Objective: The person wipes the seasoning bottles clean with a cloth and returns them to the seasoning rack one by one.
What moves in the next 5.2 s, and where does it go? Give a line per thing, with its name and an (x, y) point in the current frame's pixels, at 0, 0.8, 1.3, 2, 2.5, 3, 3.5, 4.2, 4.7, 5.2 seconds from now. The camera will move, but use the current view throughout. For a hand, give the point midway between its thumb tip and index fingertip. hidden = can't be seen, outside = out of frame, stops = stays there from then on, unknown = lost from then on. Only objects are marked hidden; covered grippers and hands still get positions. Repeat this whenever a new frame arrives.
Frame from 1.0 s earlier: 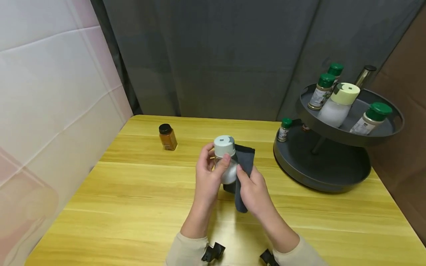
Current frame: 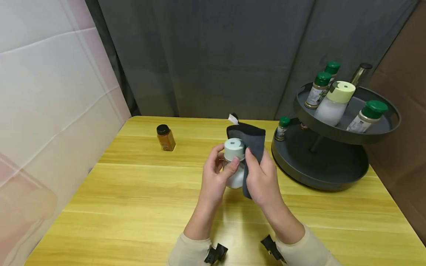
white seasoning shaker with pale blue-green cap: (235, 162) (232, 160) (229, 159) (229, 160) (224, 158) (228, 159) (232, 161) (229, 160) (229, 160) (225, 159)
dark grey cloth: (252, 149) (250, 151) (248, 161) (247, 170) (241, 172) (246, 155) (249, 150) (246, 150) (246, 154) (242, 164)
left hand: (224, 152) (222, 150) (219, 149) (220, 150) (215, 148) (220, 149) (223, 151) (221, 150) (219, 151) (216, 149)
right hand: (235, 147) (234, 151) (231, 153) (232, 158) (227, 164) (230, 154) (231, 149) (230, 151) (231, 151) (228, 160)

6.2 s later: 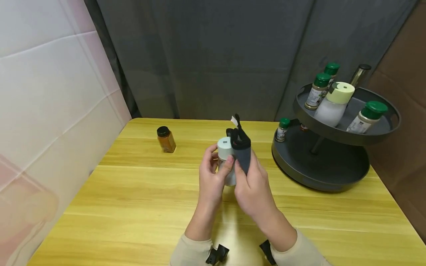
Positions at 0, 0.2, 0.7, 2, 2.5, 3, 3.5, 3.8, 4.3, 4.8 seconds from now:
white seasoning shaker with pale blue-green cap: (227, 160) (220, 158) (223, 160) (230, 159) (235, 162) (230, 160) (227, 159) (233, 162) stops
dark grey cloth: (242, 151) (236, 159) (252, 163) (247, 156) (251, 151) (248, 161) (244, 171) (250, 153) (246, 169) (247, 160)
right hand: (227, 152) (224, 162) (245, 153) (232, 153) (235, 147) (231, 154) (229, 160) (233, 148) (230, 158) (230, 155)

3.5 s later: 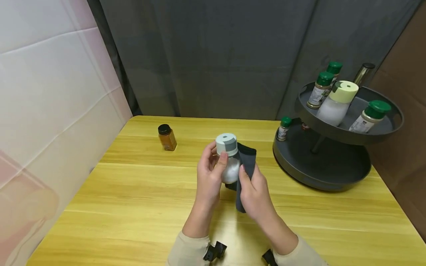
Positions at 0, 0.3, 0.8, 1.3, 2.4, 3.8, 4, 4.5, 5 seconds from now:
dark grey cloth: (246, 170) (252, 152) (248, 168) (249, 159) (251, 156) (247, 161) (246, 154) (247, 160) (245, 168)
right hand: (230, 159) (235, 146) (232, 157) (232, 153) (236, 147) (232, 154) (231, 151) (231, 151) (232, 155)

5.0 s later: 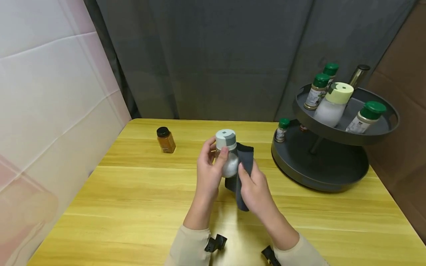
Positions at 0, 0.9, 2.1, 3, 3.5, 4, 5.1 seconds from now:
white seasoning shaker with pale blue-green cap: (228, 153) (236, 141) (231, 144) (235, 146) (227, 142) (223, 138) (232, 142)
dark grey cloth: (243, 170) (251, 155) (246, 155) (251, 141) (245, 157) (247, 159) (247, 169)
left hand: (217, 142) (225, 130) (220, 133) (223, 136) (216, 131) (214, 129) (223, 136)
right hand: (230, 157) (240, 140) (233, 142) (235, 134) (232, 146) (243, 144) (245, 149)

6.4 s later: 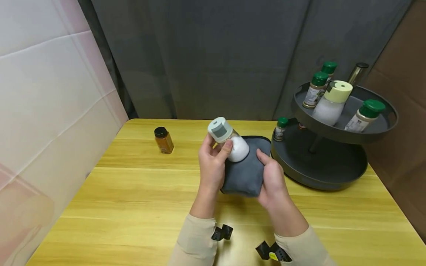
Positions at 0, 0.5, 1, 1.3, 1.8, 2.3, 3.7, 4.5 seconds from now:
dark grey cloth: (246, 167) (247, 163) (247, 164) (247, 166) (244, 168) (244, 166) (248, 166) (253, 160)

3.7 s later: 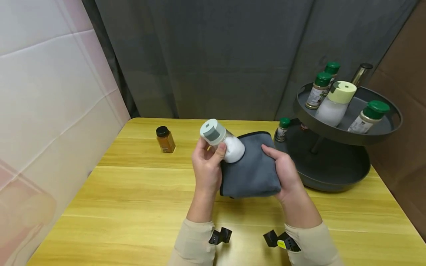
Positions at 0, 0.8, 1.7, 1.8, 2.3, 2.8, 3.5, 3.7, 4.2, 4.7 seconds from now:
white seasoning shaker with pale blue-green cap: (222, 141) (231, 141) (226, 140) (225, 141) (228, 140) (228, 141) (229, 144) (231, 143) (230, 142) (223, 146)
dark grey cloth: (250, 166) (255, 160) (251, 168) (256, 163) (255, 165) (252, 166) (258, 163) (254, 164) (255, 161) (261, 170)
left hand: (215, 134) (221, 135) (217, 132) (217, 133) (219, 133) (220, 136) (221, 139) (223, 138) (221, 137) (214, 142)
right hand: (250, 144) (251, 140) (245, 144) (251, 141) (253, 140) (253, 143) (259, 142) (252, 143) (255, 141) (261, 151)

